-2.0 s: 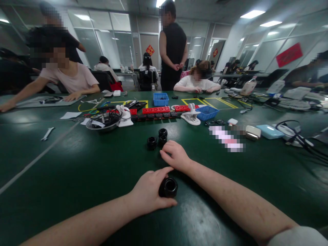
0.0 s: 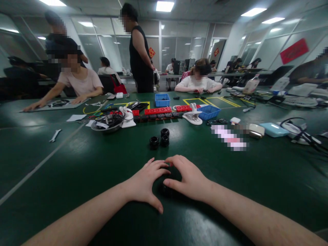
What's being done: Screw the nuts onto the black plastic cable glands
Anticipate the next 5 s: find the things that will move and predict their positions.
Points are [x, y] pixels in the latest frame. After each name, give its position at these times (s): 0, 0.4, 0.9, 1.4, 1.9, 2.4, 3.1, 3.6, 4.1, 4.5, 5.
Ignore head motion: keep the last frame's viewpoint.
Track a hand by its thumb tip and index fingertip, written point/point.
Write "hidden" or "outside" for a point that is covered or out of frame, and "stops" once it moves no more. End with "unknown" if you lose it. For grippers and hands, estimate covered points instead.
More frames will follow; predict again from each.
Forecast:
left hand: [163, 212]/[171, 173] [167, 201]/[172, 182] [167, 200]/[173, 184] [168, 198]/[168, 180] [167, 197]/[169, 180] [170, 199]/[168, 185] [168, 198]/[173, 178] [169, 197]/[169, 181] [168, 196]/[167, 185] [170, 198]/[171, 179] [170, 200]/[168, 180]
right hand: [165, 182]/[165, 164] [162, 191]/[166, 180] [173, 191]/[165, 200] [171, 185]/[166, 159] [163, 196]/[163, 180] [175, 196]/[165, 198] [171, 187]/[160, 175] [163, 192]/[166, 173] [173, 194]/[161, 197] [177, 194]/[157, 186] [161, 209]/[163, 176]

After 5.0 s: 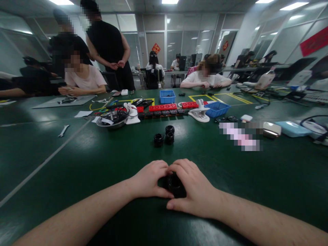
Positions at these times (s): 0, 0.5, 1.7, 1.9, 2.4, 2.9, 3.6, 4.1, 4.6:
black plastic hex nut: [175, 182] [176, 190] [176, 182] [175, 185] [171, 181] [176, 181] [175, 187] [173, 186] [177, 181]
left hand: [174, 200]/[173, 179] [174, 199]/[172, 182] [173, 198]/[177, 180] [172, 197]/[176, 183] [172, 196]/[177, 180] [173, 198]/[178, 178] [174, 199]/[174, 185] [173, 199]/[180, 178] [173, 197]/[178, 178]
right hand: [165, 210]/[167, 175] [180, 196]/[167, 192] [168, 195]/[167, 177] [174, 193]/[166, 182] [182, 193]/[167, 206] [177, 182]/[170, 174] [181, 194]/[166, 193] [183, 188]/[163, 188] [166, 193]/[172, 171]

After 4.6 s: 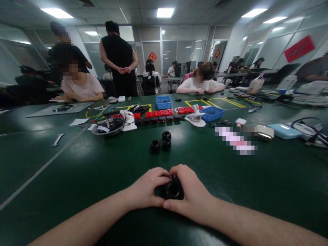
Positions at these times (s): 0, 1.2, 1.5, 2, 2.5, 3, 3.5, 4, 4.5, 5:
black plastic cable gland: [172, 191] [169, 196] [173, 191] [177, 198] [179, 190] [178, 198] [180, 195] [179, 191] [177, 197] [176, 192]
black plastic hex nut: [174, 189] [174, 196] [174, 189] [178, 196] [179, 188] [178, 196] [180, 194] [179, 190] [177, 195] [176, 191]
left hand: [171, 207]/[176, 187] [172, 209]/[175, 183] [171, 197]/[174, 170] [174, 200]/[192, 199] [187, 193]/[172, 185] [174, 205]/[189, 204] [176, 202]/[184, 194] [192, 200]/[176, 183] [171, 200]/[187, 197] [184, 206]/[171, 187]
right hand: [163, 204]/[169, 179] [178, 202]/[161, 195] [186, 186]/[175, 176] [181, 210]/[171, 190] [179, 206]/[176, 192] [180, 209]/[175, 193] [181, 209]/[175, 193] [181, 206]/[177, 194] [181, 209]/[173, 194] [181, 209]/[175, 193]

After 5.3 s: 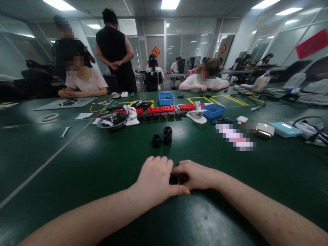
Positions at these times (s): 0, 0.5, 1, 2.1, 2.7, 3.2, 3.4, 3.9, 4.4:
left hand: [189, 192]/[171, 172] [170, 187]/[185, 190] [180, 194]/[177, 178] [170, 185]/[187, 187] [183, 191]/[175, 177] [187, 184]/[173, 176] [190, 189]/[171, 175] [194, 203]/[188, 160] [170, 167]/[175, 162]

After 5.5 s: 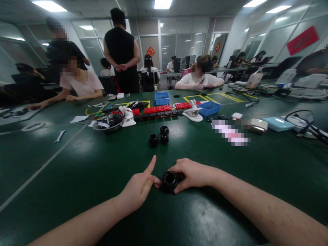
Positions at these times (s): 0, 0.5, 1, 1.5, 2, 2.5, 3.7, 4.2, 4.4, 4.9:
black plastic cable gland: [170, 182] [170, 182] [170, 182] [170, 182] [170, 182] [169, 183] [158, 178] [157, 175] stops
black plastic hex nut: [170, 179] [170, 179] [170, 179] [170, 179] [170, 179] [169, 180] [172, 159] [172, 160] [173, 160] [174, 165]
left hand: [156, 178]/[157, 155] [157, 181]/[162, 163] [158, 181]/[163, 168] [158, 181]/[164, 170] [158, 181]/[164, 170] [164, 190]/[161, 169] [159, 185]/[161, 173] [158, 181]/[160, 171] [160, 184]/[160, 167] [160, 184]/[160, 170]
right hand: [175, 193]/[168, 181] [175, 194]/[170, 181] [175, 194]/[170, 182] [175, 194]/[170, 182] [176, 194]/[171, 182] [171, 199]/[164, 169] [171, 167]/[174, 161] [173, 167]/[176, 166] [175, 168]/[176, 167] [176, 174]/[176, 171]

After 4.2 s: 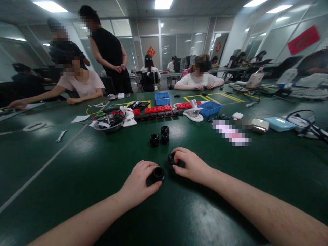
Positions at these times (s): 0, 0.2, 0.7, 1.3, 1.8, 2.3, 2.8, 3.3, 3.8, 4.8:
black plastic cable gland: [158, 175] [159, 176] [159, 175] [159, 175] [158, 176] [156, 167] [183, 147] [220, 149] [246, 158] [254, 153]
black plastic hex nut: [173, 159] [174, 160] [175, 165] [177, 170] stops
left hand: [159, 181]/[161, 171] [161, 184]/[161, 167] [161, 183]/[161, 170] [161, 183]/[161, 170] [162, 187]/[157, 162] stops
right hand: [174, 167]/[177, 166] [176, 167]/[178, 167] [177, 174]/[177, 170] [179, 180]/[170, 166] [161, 184]/[157, 159] [157, 170]/[155, 161] [181, 149]/[181, 143] [216, 151]/[216, 144] [240, 158]/[241, 151] [245, 149]/[250, 145]

